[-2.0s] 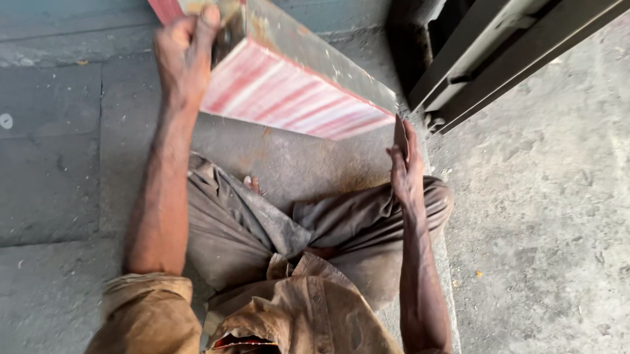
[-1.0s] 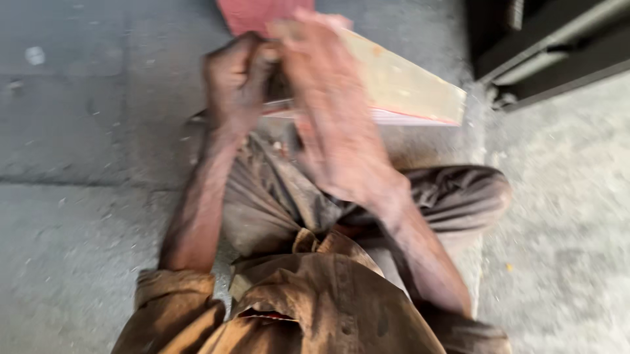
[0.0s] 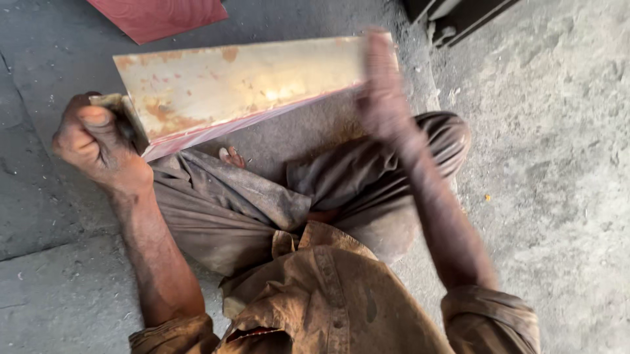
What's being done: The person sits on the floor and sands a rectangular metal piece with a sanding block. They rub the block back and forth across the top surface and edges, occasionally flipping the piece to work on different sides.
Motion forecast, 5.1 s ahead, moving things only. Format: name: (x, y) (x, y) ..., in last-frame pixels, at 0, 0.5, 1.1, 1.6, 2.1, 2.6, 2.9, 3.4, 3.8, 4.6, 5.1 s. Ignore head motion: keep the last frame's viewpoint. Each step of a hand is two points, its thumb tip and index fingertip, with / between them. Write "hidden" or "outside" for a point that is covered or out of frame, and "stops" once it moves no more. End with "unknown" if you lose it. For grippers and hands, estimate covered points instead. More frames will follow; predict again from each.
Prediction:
rectangular metal box panel with red-and-white streaked face: (251, 87) (248, 92) (260, 73) (247, 92) (233, 99) (257, 87) (241, 74) (249, 62) (236, 64) (252, 63) (251, 65)
small dark folded sandpaper block: (377, 49) (307, 54) (194, 62) (262, 48) (369, 49) (227, 64) (229, 52) (233, 29) hidden hidden (169, 71)
left hand: (101, 115)/(120, 122) (113, 116)/(132, 130) (144, 99)/(156, 104) (122, 115)/(143, 122) (89, 134)/(118, 142) (112, 103)/(138, 115) (96, 79)/(132, 83) (94, 80)/(131, 83) (114, 80)/(140, 76) (113, 67)/(139, 73) (93, 87)/(130, 92)
right hand: (362, 85)/(367, 23) (356, 96)/(356, 34) (275, 113)/(232, 64) (299, 102)/(281, 53) (373, 76)/(372, 35) (298, 114)/(260, 72) (277, 85)/(280, 38) (231, 105)/(240, 29) (263, 68)/(282, 2) (231, 109)/(235, 44) (220, 137)/(230, 62)

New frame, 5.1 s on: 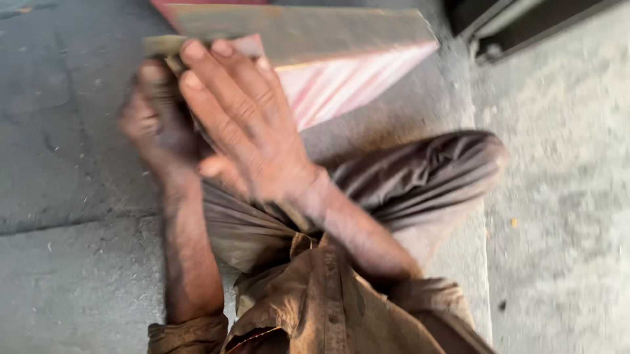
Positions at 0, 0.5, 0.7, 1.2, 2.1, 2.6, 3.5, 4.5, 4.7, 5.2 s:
rectangular metal box panel with red-and-white streaked face: (300, 64) (273, 80) (268, 83) (273, 89) (322, 71) (313, 76) (278, 90) (281, 67) (288, 74) (266, 80)
small dark folded sandpaper block: (224, 64) (323, 53) (413, 62) (423, 78) (247, 34) (313, 35) (423, 62) (295, 30) (264, 23) (338, 24)
left hand: (152, 74)/(182, 82) (124, 94)/(162, 104) (115, 96)/(154, 97) (126, 104)/(159, 123) (184, 81)/(203, 91) (188, 87)/(200, 86) (131, 99)/(161, 117) (149, 63)/(174, 64) (147, 78)/(177, 80) (126, 79)/(161, 79)
right hand: (263, 133)/(283, 59) (337, 90)/(333, 46) (381, 75)/(396, 38) (393, 94)/(403, 53) (321, 108)/(287, 52) (339, 91)/(323, 38) (398, 84)/(398, 31) (256, 71)/(282, 8) (271, 91)/(290, 25) (323, 61)/(343, 19)

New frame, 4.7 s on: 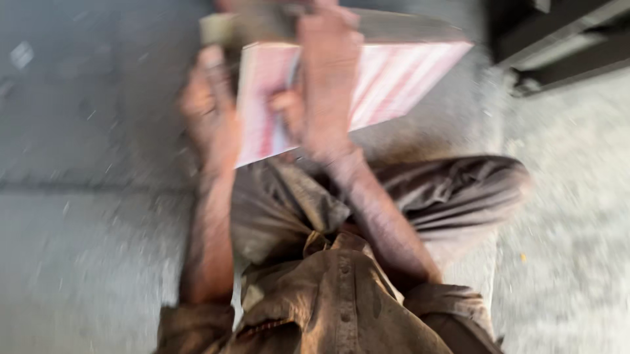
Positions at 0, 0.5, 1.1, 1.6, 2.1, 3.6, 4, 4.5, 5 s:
rectangular metal box panel with red-and-white streaked face: (340, 81) (316, 83) (330, 79) (319, 49) (311, 50) (327, 97) (326, 98) (323, 103) (322, 102)
small dark folded sandpaper block: (325, 29) (391, 41) (453, 51) (434, 129) (444, 137) (408, 74) (406, 73) (406, 78) (406, 83)
left hand: (213, 64)/(234, 70) (193, 63)/(219, 67) (210, 50)/(228, 55) outside/(215, 11) (207, 16)/(230, 32) (230, 94)/(239, 100) (229, 91)/(237, 98) (228, 95)/(235, 101) (224, 93)/(230, 98)
right hand: (318, 94)/(348, 35) (369, 74)/(394, 37) (438, 47)/(438, 38) (472, 114)/(451, 99) (461, 139)/(469, 112) (395, 67)/(432, 53) (388, 67)/(430, 53) (381, 47)/(415, 33) (389, 67)/(417, 58)

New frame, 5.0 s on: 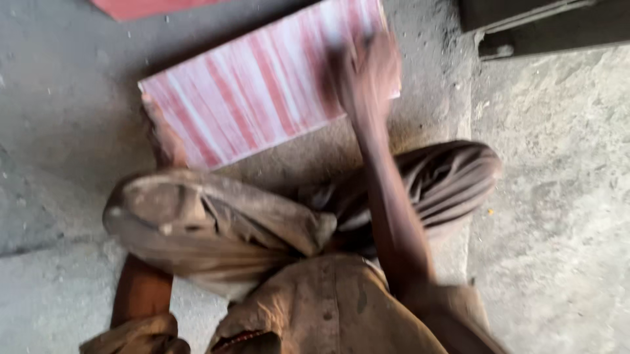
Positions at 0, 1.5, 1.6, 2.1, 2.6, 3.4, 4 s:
rectangular metal box panel with red-and-white streaked face: (271, 84) (271, 84) (266, 88) (256, 84) (267, 90) (268, 78) hidden
small dark folded sandpaper block: (366, 54) hidden (391, 47) (390, 79) (405, 98) (428, 72) (392, 34)
left hand: (143, 101)/(154, 99) (140, 96)/(143, 92) (141, 98)/(145, 94) (146, 93)/(158, 92) (147, 106)/(162, 104) (142, 95)/(154, 86) unknown
right hand: (344, 39)/(375, 19) (384, 36)/(381, 35) (391, 52)/(385, 49) (382, 48)/(371, 50) (399, 68)/(388, 64) (429, 83)/(412, 58) (403, 59)/(380, 36)

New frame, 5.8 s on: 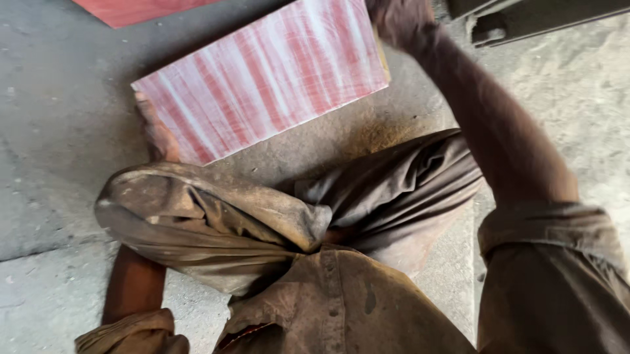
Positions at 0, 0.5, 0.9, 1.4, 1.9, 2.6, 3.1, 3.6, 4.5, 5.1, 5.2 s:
rectangular metal box panel with red-and-white streaked face: (264, 79) (259, 75) (262, 79) (262, 75) (263, 77) (263, 71) (267, 74) (267, 82) (264, 68) (265, 38) (286, 28)
small dark folded sandpaper block: (379, 12) (392, 46) (389, 36) (403, 81) (394, 37) (399, 77) (369, 89) (372, 101) (371, 115) (408, 115) (410, 118)
left hand: (136, 85)/(158, 80) (137, 80)/(161, 77) (135, 85)/(155, 80) (132, 77)/(153, 68) (136, 81)/(153, 76) (141, 89)/(156, 90) (143, 91)/(154, 87) (143, 92)/(162, 87) (146, 86)/(159, 81) (105, 7)/outside outside
right hand: (387, 33)/(371, 1) (396, 74)/(377, 48) (382, 50)/(370, 23) (414, 98)/(386, 86) (385, 58)/(368, 27) (391, 77)/(394, 43) (344, 56)/(380, 31) (344, 77)/(385, 55) (360, 112)/(385, 81) (418, 130)/(432, 85) (422, 132)/(433, 88)

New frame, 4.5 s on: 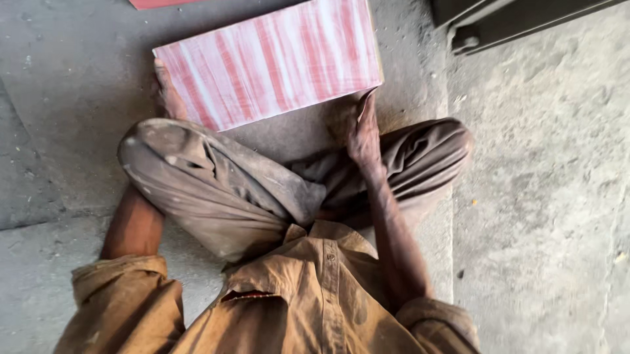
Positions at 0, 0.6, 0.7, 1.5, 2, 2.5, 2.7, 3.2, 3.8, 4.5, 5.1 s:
rectangular metal box panel with red-and-white streaked face: (270, 61) (281, 20) (300, 12) (307, 30) (340, 33) outside outside (317, 16) (328, 3) (326, 16) (323, 15)
small dark folded sandpaper block: (364, 106) (398, 103) (399, 106) (400, 125) (392, 117) (379, 72) (241, 24) (246, 20) (252, 15) (314, 13) (366, 11)
left hand: (162, 63)/(171, 64) outside outside (175, 45)/(184, 34) (218, 59)/(224, 50) (225, 63)/(230, 55) (218, 65)/(225, 56) (214, 54)/(214, 52) (222, 58)/(226, 57) (223, 55)/(224, 54) (222, 63)/(224, 60)
right hand: (355, 103)/(378, 76) (405, 116)/(418, 78) (409, 117)/(419, 80) (421, 117)/(420, 100) (409, 110)/(412, 93) (378, 74)/(391, 37) (257, 72)/(229, 34) unknown

